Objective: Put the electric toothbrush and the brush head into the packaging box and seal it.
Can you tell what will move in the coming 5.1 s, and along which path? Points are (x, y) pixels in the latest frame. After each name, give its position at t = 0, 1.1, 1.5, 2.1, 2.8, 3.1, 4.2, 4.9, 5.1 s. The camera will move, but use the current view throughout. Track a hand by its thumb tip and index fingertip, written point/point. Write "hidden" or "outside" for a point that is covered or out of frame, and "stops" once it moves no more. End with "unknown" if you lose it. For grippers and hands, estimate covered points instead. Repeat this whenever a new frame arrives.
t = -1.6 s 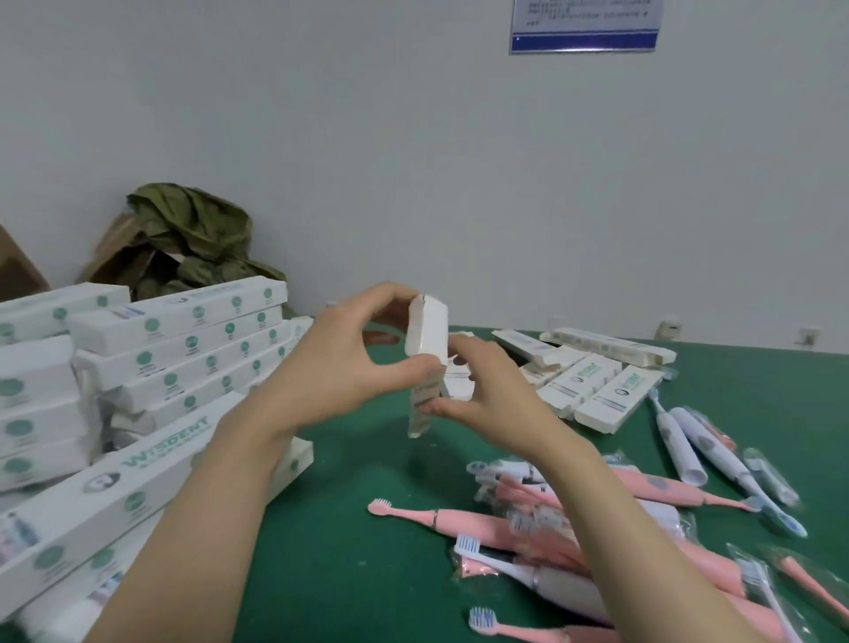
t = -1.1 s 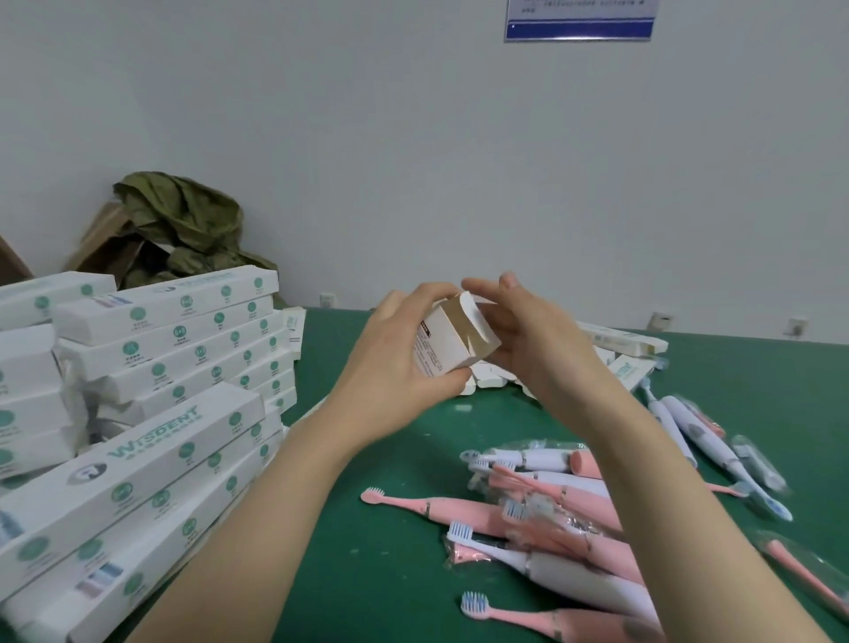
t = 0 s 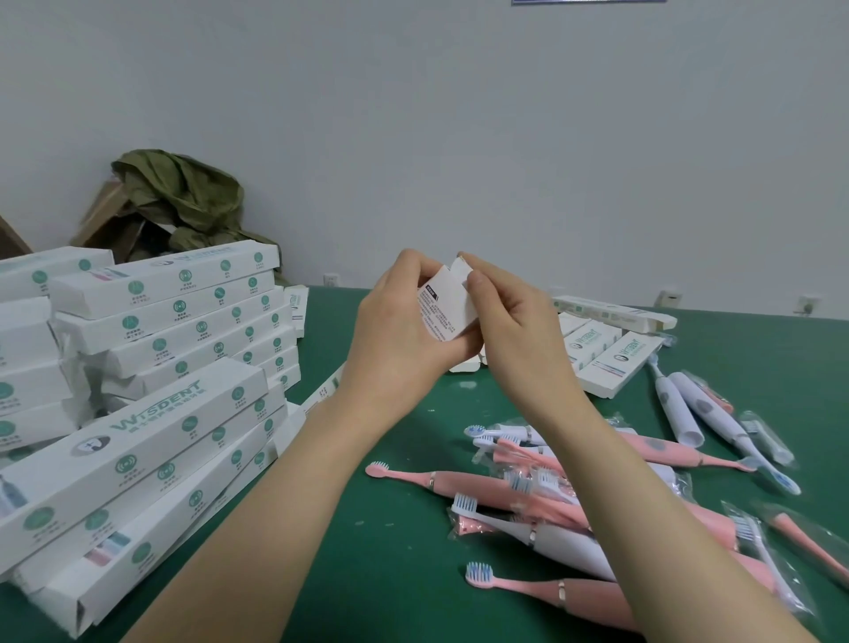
white Wisdent packaging box: (398, 338) (432, 321) (424, 360) (459, 358) (447, 351) (430, 357) (417, 370) (436, 385) (435, 386)
pink electric toothbrush: hidden (606, 491) (606, 491) (606, 491) (606, 491) (626, 499) (520, 460) stops
pink electric toothbrush: hidden (628, 537) (628, 537) (628, 537) (628, 537) (628, 537) (571, 522) (547, 493) (547, 493)
pink electric toothbrush with grey patch: (584, 598) (584, 598) (584, 598) (584, 598) (584, 598) (584, 598) (523, 556) (469, 533) (469, 533)
white electric toothbrush: (560, 544) (560, 544) (560, 544) (560, 544) (560, 544) (560, 544) (538, 517) (516, 505) (516, 505)
pink electric toothbrush: (468, 488) (468, 488) (468, 488) (468, 488) (468, 488) (468, 488) (412, 479) (399, 464) (399, 464)
wrapped pink brush head: hidden hidden hidden hidden hidden hidden (820, 564) outside outside
left hand: (485, 327)/(450, 281) (334, 261)/(353, 269) (514, 386)/(501, 298) (475, 309)/(485, 333) (482, 370)/(474, 311) (480, 361)/(470, 304) (482, 340)/(473, 289) (507, 353)/(499, 298) (506, 351)/(498, 299)
right hand: (475, 272)/(442, 270) (514, 330)/(509, 343) (480, 350)/(482, 329) (490, 320)/(490, 325) (523, 313)/(509, 331) (569, 501)/(568, 428) (522, 582)/(509, 435) (713, 525)/(734, 499) (670, 538)/(691, 538)

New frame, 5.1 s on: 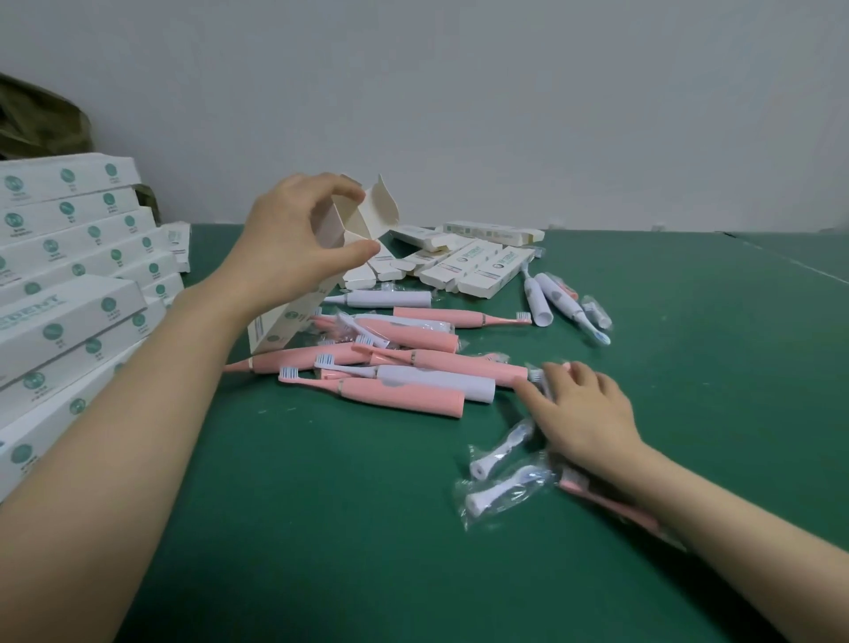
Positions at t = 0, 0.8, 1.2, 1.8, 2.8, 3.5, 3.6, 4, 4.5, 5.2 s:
white Wisdent packaging box: (316, 274) (288, 260) (272, 262) (278, 265) (299, 270) (334, 261) (336, 263) (339, 273) (304, 293) (322, 289)
pink electric toothbrush: (398, 334) (394, 323) (398, 278) (410, 176) (329, 224) (364, 232) (368, 234) hidden hidden (367, 269)
wrapped pink brush head: (591, 442) (480, 429) (480, 429) (480, 429) (484, 431) (387, 201) (386, 199) (391, 225) (372, 240) hidden
wrapped pink brush head: (617, 506) (477, 456) (477, 456) (477, 456) (477, 456) (477, 456) (477, 456) (477, 456) (477, 456) (451, 368)
wrapped white brush head: (507, 491) (365, 422) stops
wrapped white brush head: (503, 451) (420, 468) stops
left hand: (376, 237)/(366, 191) (342, 224)/(334, 174) (324, 225)/(310, 181) (338, 249)/(319, 200) (359, 233)/(336, 175) (386, 257)/(370, 194) (387, 258)/(371, 195) (390, 268)/(378, 204) (381, 286)/(366, 214) (388, 285)/(360, 213)
right hand: (516, 379)/(537, 383) (446, 321)/(436, 316) (441, 272)/(439, 271) (465, 166)/(457, 127) (453, 430)/(464, 398) (406, 181)/(417, 179) (401, 183)/(412, 181) (393, 206)/(408, 207) (374, 257)/(357, 247) (419, 358)/(408, 368)

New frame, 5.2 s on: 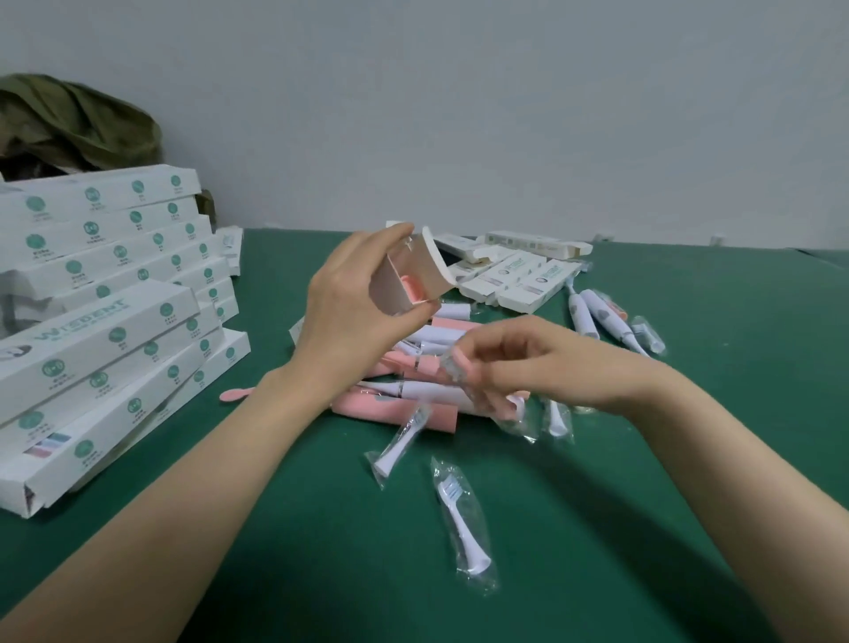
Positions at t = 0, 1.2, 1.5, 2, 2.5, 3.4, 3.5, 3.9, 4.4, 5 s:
white Wisdent packaging box: (365, 302) (357, 246) (342, 248) (343, 241) (347, 239) (349, 271) (346, 267) (316, 242) (4, 319) (48, 305)
pink electric toothbrush: (411, 288) (394, 243) hidden hidden hidden hidden hidden hidden hidden hidden
wrapped pink brush head: (494, 395) (406, 168) (397, 181) (373, 208) hidden hidden hidden hidden hidden hidden
left hand: (430, 300)/(406, 227) (412, 251)/(384, 183) (406, 250)/(382, 179) (408, 238)/(370, 161) (409, 221)/(359, 148) (408, 281)/(390, 229) (405, 275)/(389, 224) (387, 246)/(360, 187) (152, 307)/(96, 282) (384, 282)/(378, 260)
right hand: (459, 380)/(448, 392) (407, 169)/(405, 160) (396, 194)/(411, 174) (394, 194)/(391, 172) (428, 178)/(426, 177) (420, 216)/(398, 179) (416, 211)/(401, 173) (425, 186)/(424, 153) (400, 319)/(395, 323) (466, 313)/(461, 324)

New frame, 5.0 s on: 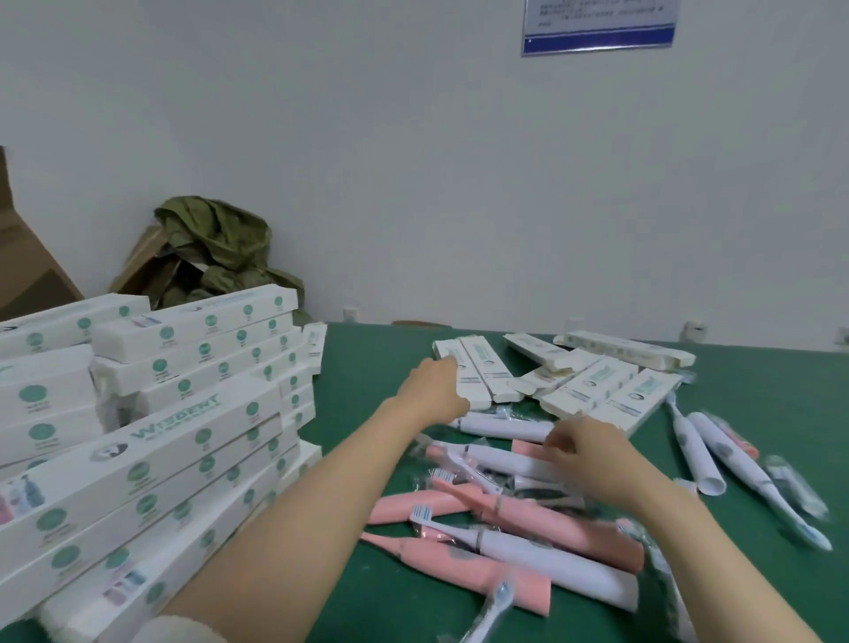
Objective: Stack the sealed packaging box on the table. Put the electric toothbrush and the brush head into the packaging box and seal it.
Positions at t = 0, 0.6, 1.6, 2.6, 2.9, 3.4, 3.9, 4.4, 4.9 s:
white Wisdent packaging box: (460, 371) (460, 370) (487, 371) (457, 369) (456, 369) (461, 372) (458, 355) (501, 349) (448, 385)
left hand: (461, 399)/(455, 373) (459, 377)/(465, 393) (511, 432)/(488, 326) (503, 402)/(477, 312) (504, 390)/(478, 334) (504, 386)/(485, 328) (501, 358)/(453, 287) (443, 365)/(397, 304) (475, 400)/(507, 334)
right hand: (552, 442)/(547, 453) (551, 436)/(536, 438) (486, 358)/(459, 369) (488, 340)/(472, 296) (484, 348)/(466, 304) (496, 345)/(480, 307) (533, 310)/(501, 302) (588, 343)/(583, 352) (545, 317)/(517, 350)

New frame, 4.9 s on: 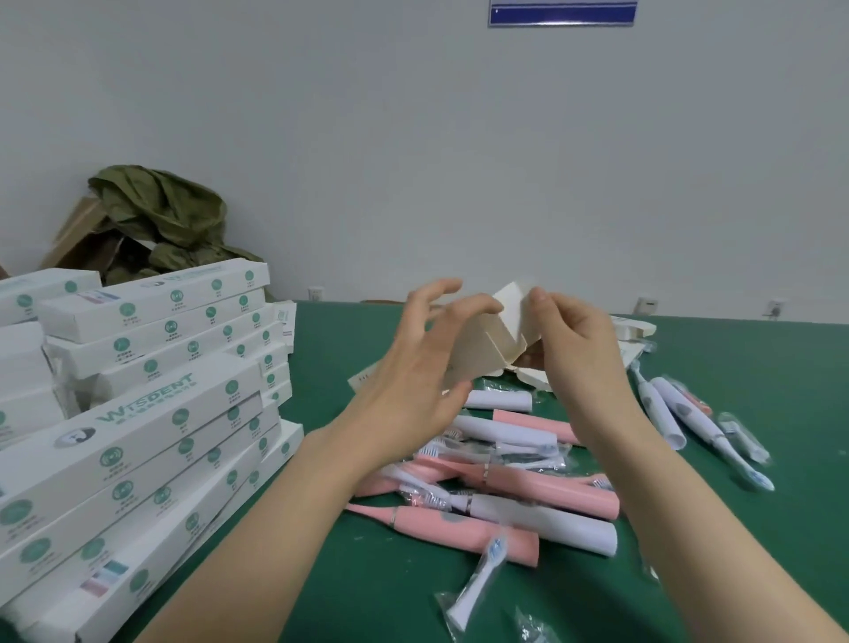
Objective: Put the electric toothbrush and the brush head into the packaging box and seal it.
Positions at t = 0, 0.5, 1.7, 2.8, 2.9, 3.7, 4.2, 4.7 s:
white Wisdent packaging box: (438, 358) (455, 360) (403, 384) (397, 388) (399, 389) (381, 386) (396, 390) (416, 397)
pink electric toothbrush: (524, 485) (524, 485) (514, 456) (513, 335) (464, 346) (419, 348) (448, 371) (465, 388)
wrapped pink brush head: hidden hidden hidden hidden hidden (451, 394) (460, 335) (481, 348)
left hand: (465, 372)/(500, 305) (471, 310)/(492, 307) (448, 375)/(453, 344) (462, 353)/(449, 309) (464, 352)/(449, 309) (441, 347)/(424, 311) (454, 374)/(455, 333) (473, 399)/(476, 335)
right hand: (533, 288)/(507, 320) (520, 295)/(491, 321) (550, 453)/(567, 447) (475, 321)/(519, 280) (452, 337)/(456, 324) (466, 400)/(464, 394) (498, 339)/(492, 359) (522, 334)/(496, 341)

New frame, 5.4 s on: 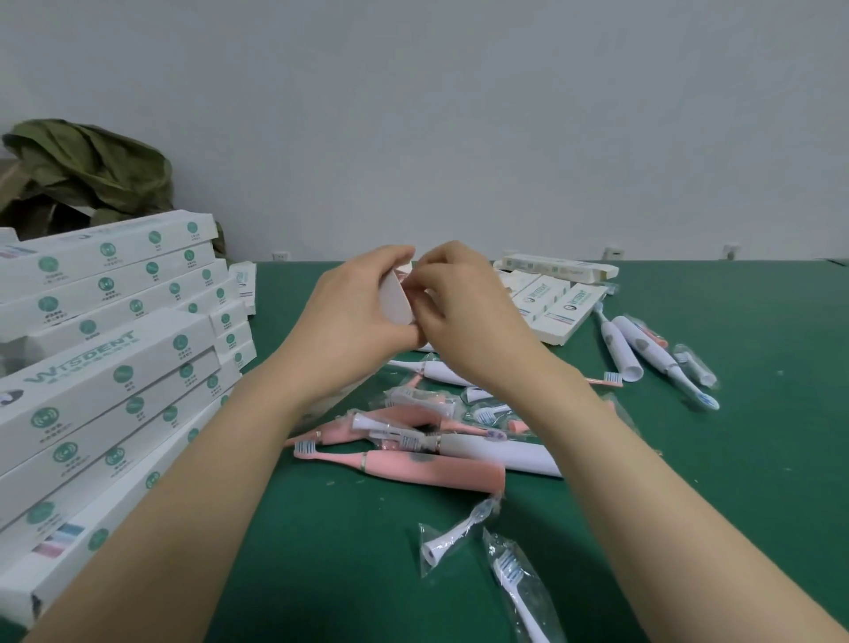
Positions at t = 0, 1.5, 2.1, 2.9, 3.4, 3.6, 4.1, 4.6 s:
white Wisdent packaging box: (365, 338) (373, 332) (371, 325) (389, 314) (382, 301) (396, 309) (390, 304) (373, 323)
left hand: (428, 323)/(418, 243) (444, 330)/(433, 249) (438, 317)/(410, 232) (444, 338)/(408, 219) (409, 292)/(423, 278) (445, 339)/(429, 247) (428, 314)/(406, 250) (423, 300)/(410, 242)
right hand: (415, 284)/(397, 296) (440, 282)/(420, 283) (450, 284)/(438, 244) (439, 241)/(439, 248) (397, 274)/(374, 237) (417, 266)/(401, 239) (425, 276)/(408, 224) (421, 284)/(414, 239)

